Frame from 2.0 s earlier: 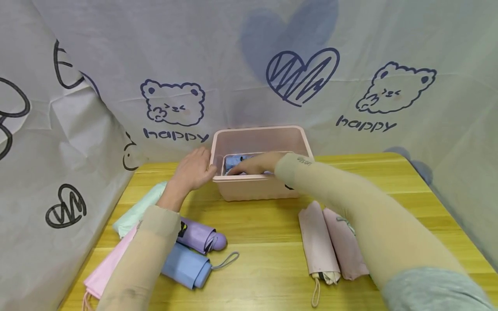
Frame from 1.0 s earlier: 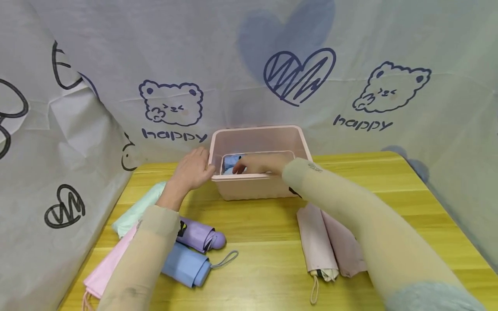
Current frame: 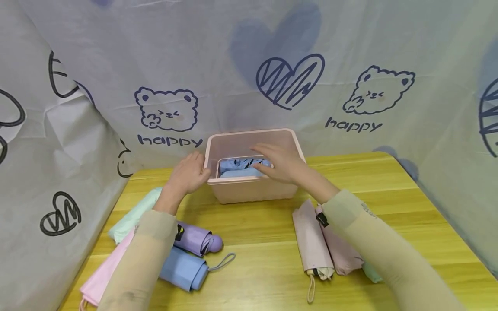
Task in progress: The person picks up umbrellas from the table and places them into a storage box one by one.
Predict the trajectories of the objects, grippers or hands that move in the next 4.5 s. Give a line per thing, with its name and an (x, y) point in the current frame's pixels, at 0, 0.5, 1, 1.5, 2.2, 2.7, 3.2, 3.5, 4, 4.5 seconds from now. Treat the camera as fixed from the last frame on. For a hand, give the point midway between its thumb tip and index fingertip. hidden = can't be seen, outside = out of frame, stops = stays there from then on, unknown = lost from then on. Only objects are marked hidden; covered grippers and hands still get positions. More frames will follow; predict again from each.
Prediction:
pale pink umbrella with cream strap: (312, 241) (312, 241) (312, 241) (312, 241) (305, 240) (300, 239) (294, 232) (290, 217) (287, 186) (280, 161)
right hand: (250, 156) (279, 165) (300, 186) (308, 212) (296, 225) (290, 225) (287, 217) (286, 205) (286, 179) (274, 155)

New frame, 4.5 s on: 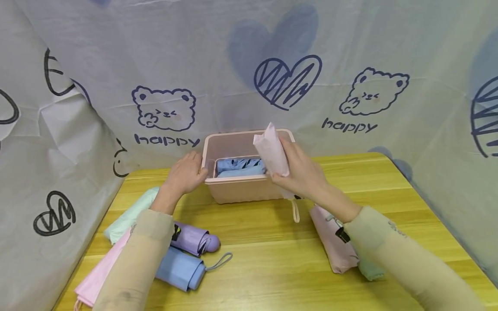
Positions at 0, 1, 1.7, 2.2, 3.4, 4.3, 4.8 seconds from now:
pale pink umbrella with cream strap: (277, 161) (266, 150) (272, 158) (273, 161) (275, 166) stops
right hand: (271, 155) (258, 143) (267, 156) (270, 166) (268, 160) (299, 154) (318, 189)

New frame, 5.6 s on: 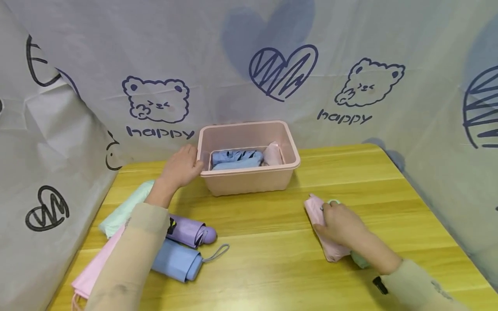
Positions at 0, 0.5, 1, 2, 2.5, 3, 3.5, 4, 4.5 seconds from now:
pink umbrella in sleeve: (324, 229) (321, 228) (318, 228) (304, 182) (287, 159) (268, 154) (259, 155) (252, 159) (239, 162)
right hand: (315, 215) (309, 217) (307, 212) (297, 173) (281, 152) (258, 153) (250, 156) (240, 158) (226, 163)

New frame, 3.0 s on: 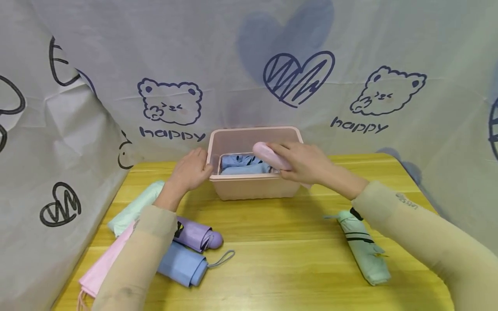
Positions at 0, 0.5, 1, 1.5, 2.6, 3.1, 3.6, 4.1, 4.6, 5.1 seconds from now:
pink umbrella in sleeve: (279, 162) (270, 162) (262, 166) (249, 169) (255, 173) stops
right hand: (269, 159) (260, 162) (250, 163) (235, 168) (230, 175) (230, 169) (235, 156) (263, 161) (305, 180) (327, 205)

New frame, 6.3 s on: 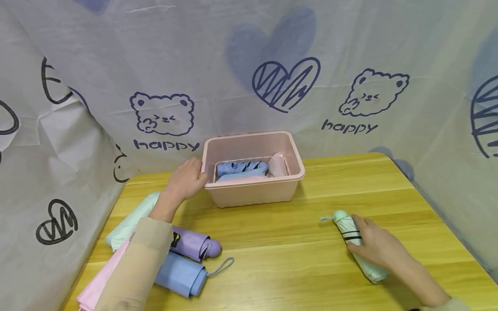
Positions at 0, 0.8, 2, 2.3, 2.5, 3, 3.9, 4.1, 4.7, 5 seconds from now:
mint green umbrella with black stripes: (360, 247) (343, 221) (317, 183) (308, 173) (302, 167) (287, 160) (264, 159) (263, 159) (247, 164) (241, 171)
right hand: (343, 226) (332, 204) (310, 173) (303, 168) (297, 164) (279, 159) (253, 159) (250, 159) (234, 166) (228, 172)

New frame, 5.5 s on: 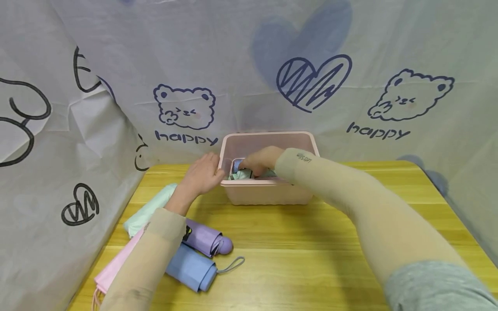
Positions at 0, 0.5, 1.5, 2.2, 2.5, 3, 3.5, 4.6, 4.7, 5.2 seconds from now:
left hand: (220, 168) (220, 167) (220, 167) (221, 166) (221, 166) (221, 166) (221, 166) (207, 185) (206, 191) (205, 226)
right hand: (244, 172) (246, 165) (291, 124) (317, 145) (316, 154) (312, 165) stops

